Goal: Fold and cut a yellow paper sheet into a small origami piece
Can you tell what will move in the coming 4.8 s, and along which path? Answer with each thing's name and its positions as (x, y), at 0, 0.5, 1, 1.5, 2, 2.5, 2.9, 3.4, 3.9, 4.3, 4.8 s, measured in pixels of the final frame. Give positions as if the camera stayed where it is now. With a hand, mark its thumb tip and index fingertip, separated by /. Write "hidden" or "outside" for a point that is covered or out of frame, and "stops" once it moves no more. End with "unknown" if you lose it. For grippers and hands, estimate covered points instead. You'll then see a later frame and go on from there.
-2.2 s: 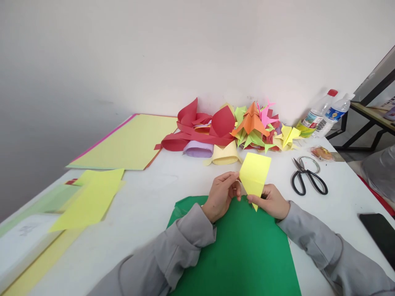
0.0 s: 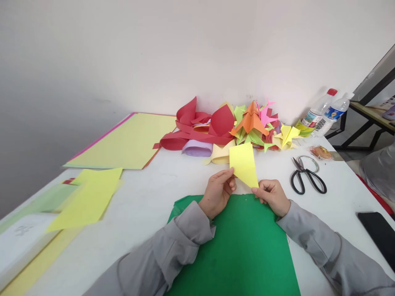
small folded yellow paper: (243, 164) (242, 160) (254, 178) (248, 177) (248, 190) (244, 191) stops
left hand: (236, 168)/(234, 176) (234, 166)/(231, 176) (241, 174)/(242, 173) (240, 174)/(240, 171) (234, 189)/(245, 190) (236, 211)/(245, 210) (238, 216)/(244, 217) (238, 216)/(247, 216) (237, 216)/(248, 215) (236, 215)/(247, 215) (238, 218)/(250, 215)
right hand: (250, 189)/(260, 199) (251, 185)/(261, 197) (271, 177)/(273, 171) (262, 190)/(248, 189) (260, 197)/(250, 196) (253, 194)/(255, 195) (252, 187)/(256, 189) (253, 187)/(249, 189) (253, 187)/(248, 187) (250, 191)/(250, 187) (250, 190)/(249, 188)

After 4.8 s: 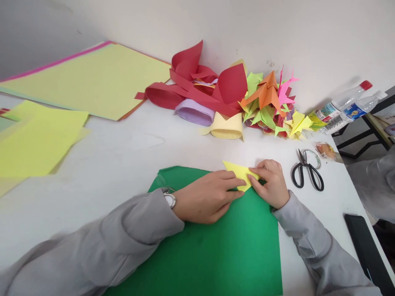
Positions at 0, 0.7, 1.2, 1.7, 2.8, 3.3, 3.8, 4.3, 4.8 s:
small folded yellow paper: (241, 174) (240, 172) (244, 173) (246, 174) (247, 174) (250, 174) (251, 152) (251, 147) (248, 146)
left hand: (232, 201)/(245, 200) (235, 201)/(246, 195) (235, 201)/(246, 196) (237, 202)/(245, 194) (238, 202)/(244, 195) (238, 189)/(246, 188) (261, 170)/(254, 163) (259, 162)/(251, 163) (258, 162)/(250, 160)
right hand: (250, 175)/(248, 171) (249, 176)/(248, 173) (249, 192)/(247, 187) (250, 193)/(247, 190) (258, 183)/(256, 184) (257, 181)/(261, 178) (267, 165)/(272, 156) (255, 160)/(257, 166) (272, 151)/(264, 161)

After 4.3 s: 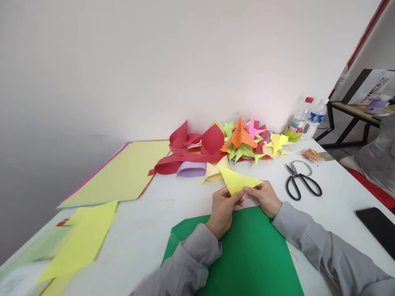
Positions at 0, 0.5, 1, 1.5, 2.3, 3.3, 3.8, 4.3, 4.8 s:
small folded yellow paper: (237, 180) (234, 180) (238, 181) (239, 179) (236, 177) (239, 178) (242, 178) stops
right hand: (243, 190)/(248, 194) (253, 176)/(253, 187) (244, 190)/(247, 195) (245, 187)/(250, 195) (262, 173)/(255, 184) (259, 173)/(255, 182) (271, 168)/(254, 178) (245, 188)/(248, 194) (243, 191)/(246, 192)

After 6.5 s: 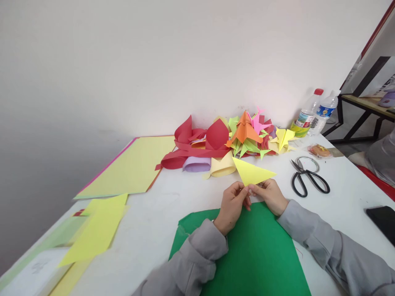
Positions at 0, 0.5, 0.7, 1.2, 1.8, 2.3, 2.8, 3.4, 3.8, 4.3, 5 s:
small folded yellow paper: (251, 173) (248, 171) (247, 173) (247, 175) (246, 176) (244, 178) (241, 179) (238, 179) (236, 179) stops
right hand: (249, 187)/(252, 191) (251, 181)/(255, 190) (250, 183)/(255, 190) (250, 185)/(255, 193) (251, 183)/(258, 193) (252, 183)/(259, 193) (251, 183)/(257, 188) (254, 179)/(260, 187) (257, 175)/(260, 187) (257, 176)/(257, 186) (256, 176)/(254, 185)

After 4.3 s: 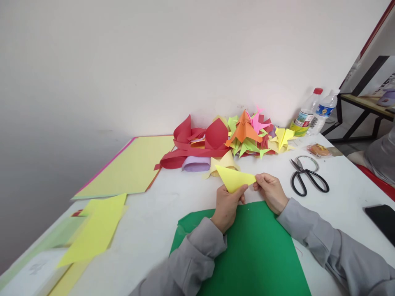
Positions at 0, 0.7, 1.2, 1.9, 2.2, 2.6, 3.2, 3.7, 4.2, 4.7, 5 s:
small folded yellow paper: (234, 178) (234, 178) (232, 178) (234, 177) (234, 177) (236, 178) (236, 178) (240, 177) (245, 176) (251, 172) (255, 171)
left hand: (249, 185)/(242, 194) (249, 183)/(247, 187) (247, 183)/(244, 186) (247, 184)/(245, 188) (247, 183)/(244, 187) (251, 187)/(245, 192) (250, 186)/(244, 191) (250, 186)/(245, 189) (252, 187)/(247, 190) (250, 185)/(246, 188) (247, 184)/(246, 185)
right hand: (256, 175)/(256, 185) (256, 176)/(254, 184) (252, 179)/(254, 185) (257, 175)/(258, 188) (260, 174)/(257, 187) (250, 183)/(253, 190) (249, 184)/(255, 189) (248, 188)/(254, 189) (249, 184)/(255, 191) (250, 182)/(255, 189) (251, 181)/(256, 191)

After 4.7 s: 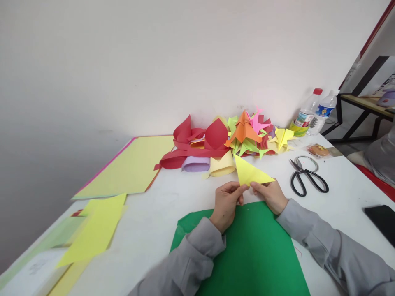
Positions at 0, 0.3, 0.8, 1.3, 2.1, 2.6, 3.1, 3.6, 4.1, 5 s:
small folded yellow paper: (250, 173) (254, 171) (256, 174) (255, 179) (254, 183) (255, 184) (244, 176) stops
left hand: (249, 185)/(245, 188) (247, 184)/(245, 185) (252, 188)/(251, 191) (257, 195)/(251, 201) (257, 195)/(253, 205) (259, 198)/(253, 207) (253, 187)/(249, 197) (248, 184)/(243, 193) (232, 173)/(230, 184) (249, 183)/(247, 186)
right hand: (250, 183)/(254, 190) (251, 182)/(255, 191) (250, 183)/(253, 190) (257, 176)/(256, 174) (259, 175)/(255, 178) (255, 179)/(255, 183) (250, 187)/(251, 189) (245, 192)/(249, 192) (244, 192)/(248, 196) (246, 187)/(251, 193)

